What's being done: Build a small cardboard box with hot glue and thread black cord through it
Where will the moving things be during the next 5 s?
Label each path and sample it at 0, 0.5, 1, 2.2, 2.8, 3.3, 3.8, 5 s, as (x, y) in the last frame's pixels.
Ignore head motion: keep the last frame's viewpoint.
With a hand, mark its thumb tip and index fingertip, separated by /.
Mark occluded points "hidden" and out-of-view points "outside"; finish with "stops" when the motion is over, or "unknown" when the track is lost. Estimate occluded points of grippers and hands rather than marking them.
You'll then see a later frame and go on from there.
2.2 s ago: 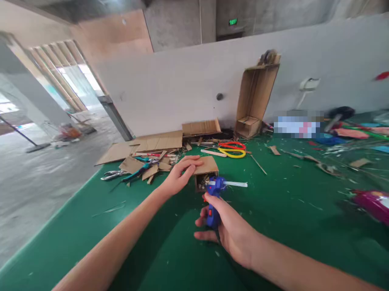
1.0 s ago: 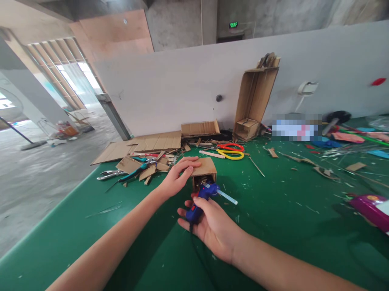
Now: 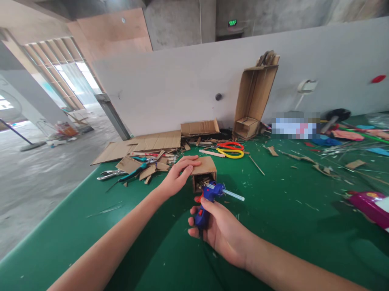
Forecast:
blue hot glue gun: (208, 198) (215, 202) (219, 209) (209, 197) (208, 190) (208, 193) (205, 194) (204, 201)
right hand: (201, 198)/(198, 200) (207, 203)/(207, 210) (210, 211)/(212, 222) (220, 202)/(220, 199) (217, 197)/(219, 198) (221, 199)/(221, 198) (230, 206)/(221, 203) (229, 214)/(220, 211)

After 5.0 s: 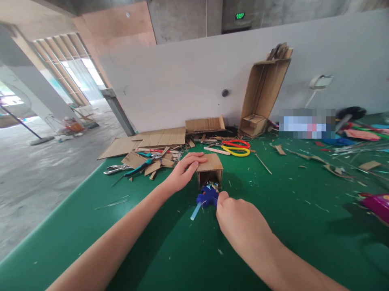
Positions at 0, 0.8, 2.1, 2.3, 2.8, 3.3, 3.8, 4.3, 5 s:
blue hot glue gun: (209, 198) (212, 201) (209, 201) (212, 198) (220, 183) (213, 187) (211, 185) stops
right hand: (235, 212)/(225, 209) (233, 214)/(228, 209) (225, 209)/(224, 205) (224, 203)/(223, 199) (217, 189)/(215, 192) (217, 193)/(221, 196) stops

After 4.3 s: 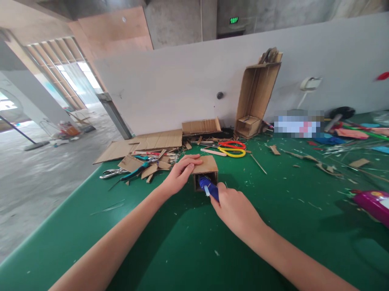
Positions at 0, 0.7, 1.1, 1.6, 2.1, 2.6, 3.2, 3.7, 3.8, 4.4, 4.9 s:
blue hot glue gun: (208, 187) (206, 186) (209, 193) (229, 200) (254, 152) (239, 155) (243, 156) stops
small cardboard box: (205, 172) (205, 172) (205, 172) (204, 170) (195, 164) (199, 166) (208, 173) (221, 172) (220, 172) (218, 173) (218, 176)
left hand: (194, 163)/(203, 163) (193, 164)/(202, 163) (193, 163)/(202, 162) (195, 166)/(200, 160) (188, 159)/(191, 154) (193, 166)/(194, 156) (197, 158)/(201, 162) (213, 195)/(207, 152) (216, 189)/(211, 157) (215, 193)/(213, 161) (213, 198)/(206, 153)
right hand: (215, 195)/(218, 196) (213, 193)/(215, 195) (220, 200)/(221, 199) (239, 204)/(232, 189) (258, 161)/(265, 147) (244, 160)/(247, 151) (221, 198)/(221, 153) (222, 184)/(220, 156) (222, 181)/(219, 159) (221, 185)/(218, 159) (222, 194)/(221, 151)

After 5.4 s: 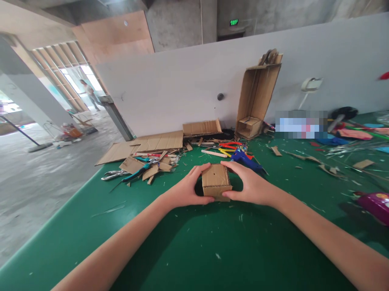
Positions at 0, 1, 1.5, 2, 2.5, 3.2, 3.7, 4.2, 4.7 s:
small cardboard box: (216, 182) (220, 181) (219, 165) (216, 169) (214, 169) (218, 169) (220, 170) (220, 169) (222, 167)
left hand: (212, 202)/(211, 165) (220, 188)/(219, 163) (208, 163)/(201, 153) (205, 164)/(201, 167) (206, 171)/(201, 156) (203, 166)/(208, 160) (198, 160)/(196, 164) (181, 153)/(181, 155) (186, 155)/(183, 159)
right hand: (224, 193)/(219, 162) (229, 185)/(223, 159) (231, 161)/(234, 164) (231, 163)/(229, 164) (226, 172)/(226, 165) (226, 174)/(228, 162) (224, 175)/(227, 153) (229, 164)/(226, 160) (231, 160)/(229, 159)

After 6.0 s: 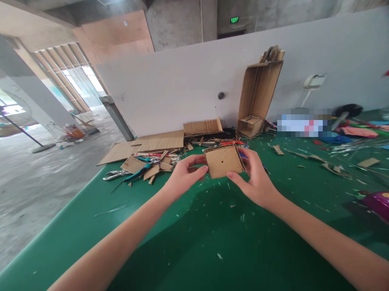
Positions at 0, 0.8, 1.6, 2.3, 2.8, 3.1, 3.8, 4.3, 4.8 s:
small cardboard box: (224, 162) (223, 163) (227, 167) (223, 165) (217, 163) (216, 168) (211, 165) (214, 167) (219, 162)
left hand: (209, 167)/(211, 158) (210, 170)/(215, 162) (215, 180)/(210, 162) (212, 187)/(205, 150) (202, 162)/(206, 157) (198, 156)/(207, 169) (198, 160)/(200, 160) (196, 155)/(208, 173) (200, 159)/(203, 177)
right hand: (228, 173)/(235, 149) (227, 177)/(236, 149) (227, 183)/(235, 147) (226, 183)/(238, 143) (230, 178)/(228, 150) (236, 165)/(222, 155) (228, 172)/(222, 159) (227, 176)/(221, 159) (230, 168)/(223, 164)

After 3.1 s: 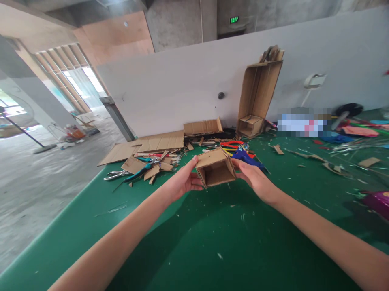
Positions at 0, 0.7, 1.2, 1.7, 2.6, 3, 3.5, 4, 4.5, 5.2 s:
blue hot glue gun: (247, 158) (247, 158) (247, 158) (247, 158) (244, 156) (266, 143) (270, 151) (275, 149) stops
small cardboard box: (216, 168) (211, 165) (214, 167) (219, 162) (209, 171) (210, 176) (212, 178) (219, 185) (221, 189) (221, 190)
thin pointed stick: hidden hidden hidden hidden hidden (262, 164) (262, 164) (257, 154) (224, 158) (223, 160)
left hand: (198, 156)/(207, 169) (199, 160)/(201, 160) (196, 155)/(208, 172) (200, 159)/(203, 177) (208, 189)/(199, 154) (208, 193)/(202, 160) (210, 198)/(204, 162) (217, 206)/(210, 169) (220, 209)/(216, 171) (220, 208)/(217, 172)
right hand: (236, 165)/(222, 155) (229, 172)/(222, 159) (227, 175)/(221, 158) (230, 168)/(223, 163) (253, 167)/(254, 162) (277, 150)/(279, 146) (264, 155)/(268, 156) (250, 155)/(253, 157) (222, 148)/(221, 155) (221, 149)/(218, 156)

